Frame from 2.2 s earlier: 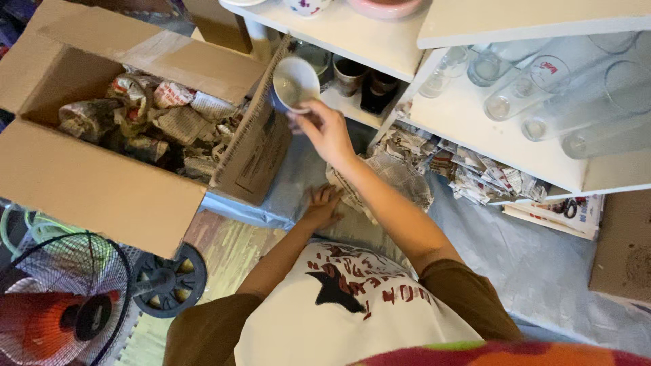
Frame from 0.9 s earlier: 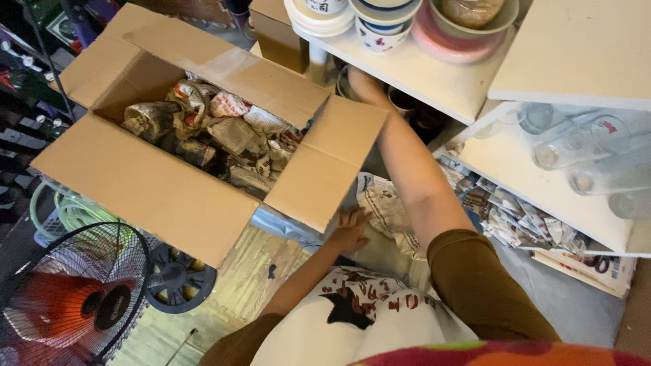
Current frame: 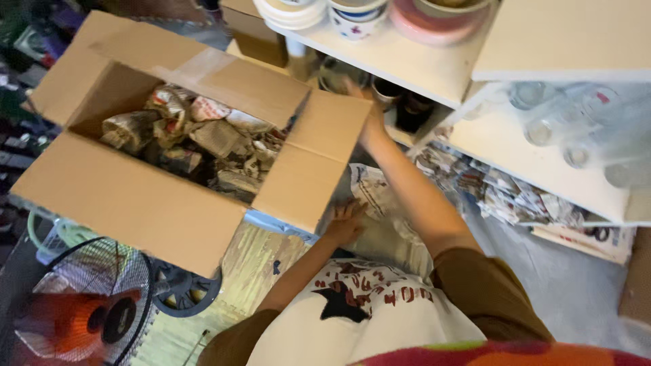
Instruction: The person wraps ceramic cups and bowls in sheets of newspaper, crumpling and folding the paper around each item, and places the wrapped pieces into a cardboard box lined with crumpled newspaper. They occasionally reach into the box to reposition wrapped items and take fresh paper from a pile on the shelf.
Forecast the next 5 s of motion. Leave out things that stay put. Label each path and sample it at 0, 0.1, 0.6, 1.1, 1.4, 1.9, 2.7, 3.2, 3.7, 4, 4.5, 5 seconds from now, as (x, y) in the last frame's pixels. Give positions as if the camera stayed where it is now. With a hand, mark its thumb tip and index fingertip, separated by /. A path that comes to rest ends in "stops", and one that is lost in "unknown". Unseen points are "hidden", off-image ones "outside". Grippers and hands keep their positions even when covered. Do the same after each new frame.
newspaper sheet with red headline: (378, 198) (390, 196) (401, 210) (385, 216) (384, 213) (391, 210) (401, 218) (404, 220) (418, 221) (416, 217) (411, 213) (402, 214)
left hand: (369, 227)/(370, 199) (368, 223)/(369, 201) (377, 203)/(391, 187) (371, 206)/(365, 174) (370, 212)/(376, 182) (368, 219)/(363, 186) (354, 216)/(349, 187) (377, 222)/(386, 208) (374, 225)/(382, 219) (383, 221)/(378, 218) (378, 210)/(369, 211) (365, 208)/(354, 212)
right hand: (339, 101)/(342, 75) (359, 149)/(359, 135) (380, 249)/(384, 223) (406, 230)/(426, 207) (399, 215)/(421, 192) (413, 221)/(427, 198) (353, 262)/(357, 221) (384, 261)/(376, 252) (446, 240)/(438, 238) (452, 227)/(446, 229) (426, 229)/(436, 223) (442, 243)/(450, 233)

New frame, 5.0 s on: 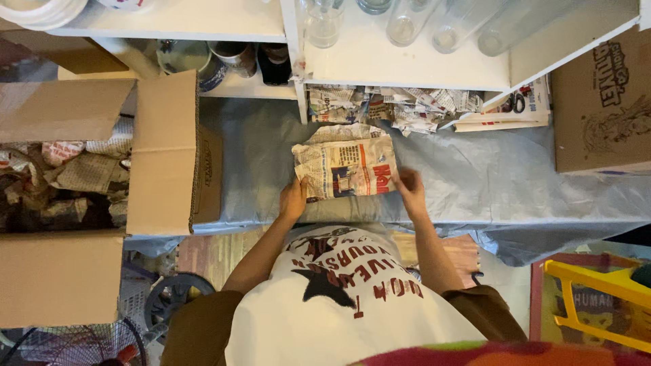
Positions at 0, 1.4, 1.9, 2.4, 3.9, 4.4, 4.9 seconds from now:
newspaper sheet with red headline: (346, 165) (345, 167) (344, 167) (351, 162) (343, 171) (345, 173) (334, 152)
left hand: (309, 175)/(302, 183) (307, 175)/(293, 160) (329, 177)/(324, 149) (333, 186)/(329, 159) (319, 168)/(310, 167) (317, 173)/(312, 161) (311, 153)/(330, 151)
right hand: (390, 176)/(397, 163) (332, 182)/(339, 157) (346, 180)/(343, 154) (330, 203)/(323, 194) (338, 176)/(344, 150) (360, 186)/(379, 176) (356, 183)/(352, 172)

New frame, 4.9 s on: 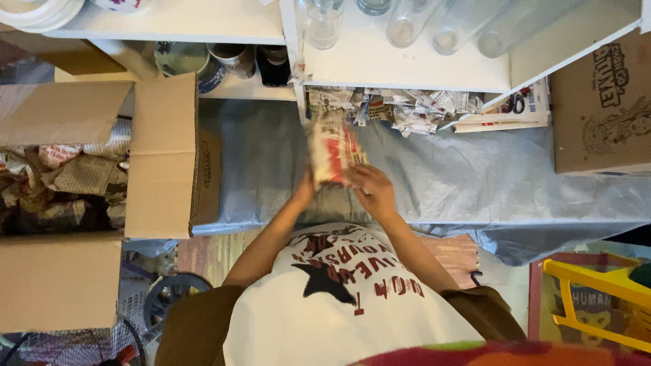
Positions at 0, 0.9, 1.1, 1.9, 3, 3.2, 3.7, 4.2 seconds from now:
newspaper sheet with red headline: (334, 153) (318, 171) (317, 164) (312, 165) (354, 125) (345, 109) (352, 115) (340, 109)
left hand: (310, 154)/(329, 151) (311, 191)/(316, 179) (309, 178)/(308, 173) (307, 174)/(295, 151) (338, 102)/(344, 77) (327, 92)/(324, 76) (331, 91)/(333, 87) (330, 106)/(334, 99)
right hand: (355, 184)/(351, 173) (337, 184)/(331, 176) (333, 164)/(335, 164) (302, 189)/(303, 151) (359, 114)/(359, 99) (342, 70)/(339, 63) (350, 75)/(352, 64) (346, 131)/(344, 123)

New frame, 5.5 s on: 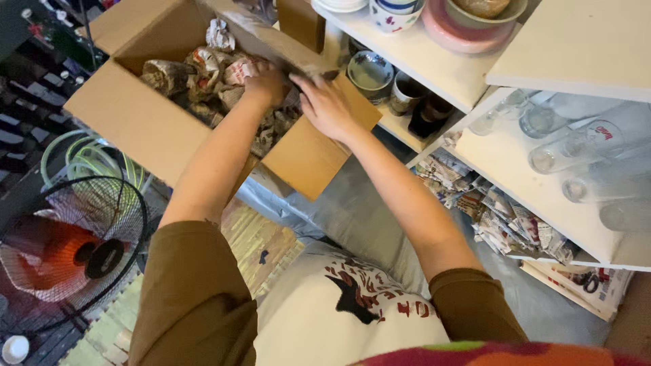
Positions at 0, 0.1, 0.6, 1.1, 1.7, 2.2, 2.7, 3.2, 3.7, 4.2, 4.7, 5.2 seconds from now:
black and white newspaper sheet: hidden hidden (272, 75) (309, 120) (404, 204) (411, 221) (418, 203) (420, 194) (418, 193) (433, 204) (437, 200) (431, 187)
drinking glass with blue floral print: hidden hidden (271, 75) (309, 120) (399, 205) (406, 225) (412, 230) (404, 214) (400, 207) (407, 202) (420, 217) (425, 222)
left hand: (289, 87)/(270, 59) (290, 85)/(276, 66) (250, 48)/(251, 52) (294, 118)/(289, 117) (390, 209)/(407, 187) (409, 210)/(415, 203) (385, 153)/(389, 151) (389, 194)/(392, 181) (383, 200)/(391, 195) (402, 207)/(393, 174) (418, 214)/(413, 177) (399, 155)/(399, 142)
right hand: (302, 100)/(292, 75) (302, 103)/(292, 82) (294, 103)/(302, 59) (316, 132)/(315, 91) (386, 222)/(412, 180) (389, 245)/(420, 212) (390, 237)/(443, 222) (403, 226)/(444, 209) (431, 223)/(438, 214) (462, 242)/(483, 244) (400, 226)/(441, 213) (401, 227)/(443, 221)

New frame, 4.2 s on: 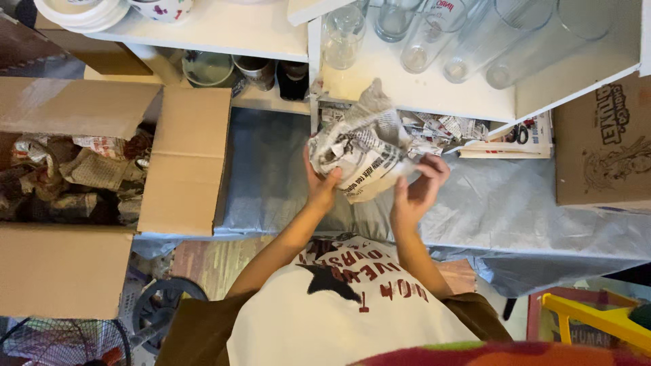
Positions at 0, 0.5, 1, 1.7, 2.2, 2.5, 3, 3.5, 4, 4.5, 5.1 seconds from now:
black and white newspaper sheet: (359, 150) (361, 145) (352, 134) (353, 124) (314, 136) (303, 142) (298, 145) (301, 159) (318, 192) (348, 176) (319, 182)
drinking glass with blue floral print: (344, 158) (361, 166) (369, 166) (363, 161) (342, 161) (347, 172) (395, 79) (383, 58) stops
left hand: (336, 169)/(315, 141) (352, 167)/(327, 138) (300, 127)/(297, 112) (313, 159)/(323, 138) (306, 167)/(318, 152) (289, 164)/(299, 147) (266, 177)/(276, 165) (277, 173)/(279, 156) (288, 195)/(290, 186) (327, 176)/(316, 177) (284, 181)/(283, 183)
right hand: (398, 173)/(416, 163) (346, 186)/(372, 153) (347, 185)/(380, 158) (350, 183)/(396, 159) (336, 189)/(357, 151) (334, 195)/(355, 154) (374, 101)/(411, 70) (374, 88)/(416, 68) (350, 186)/(356, 176) (313, 197)/(307, 185) (314, 205)/(327, 170)

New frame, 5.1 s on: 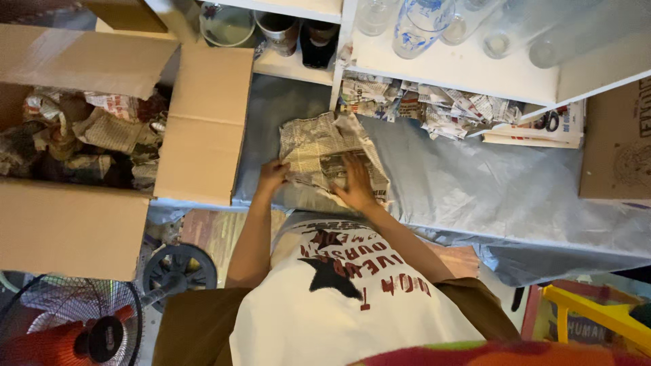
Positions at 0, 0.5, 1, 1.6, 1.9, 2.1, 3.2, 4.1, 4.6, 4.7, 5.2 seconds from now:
black and white newspaper sheet: (332, 159) (360, 160) (383, 179) (374, 157) (378, 155) (370, 153) (357, 171) (368, 171) stops
left hand: (296, 156)/(295, 158) (296, 168)/(291, 168) (341, 202)/(359, 184) (361, 164)/(357, 176) (344, 142)/(346, 149) (344, 148)/(338, 149) (346, 182)/(361, 163) (347, 169)/(333, 170) (357, 167)/(370, 151) (355, 174)/(364, 148) (357, 178)/(355, 147)
right hand: (325, 182)/(341, 147) (336, 204)/(339, 175) (351, 218)/(341, 209) (403, 180)/(404, 170) (409, 158)/(417, 152) (413, 163)/(437, 141) (346, 208)/(335, 202) (393, 173)/(395, 173) (366, 176)/(366, 153) (364, 177)/(370, 150) (377, 170)/(388, 148)

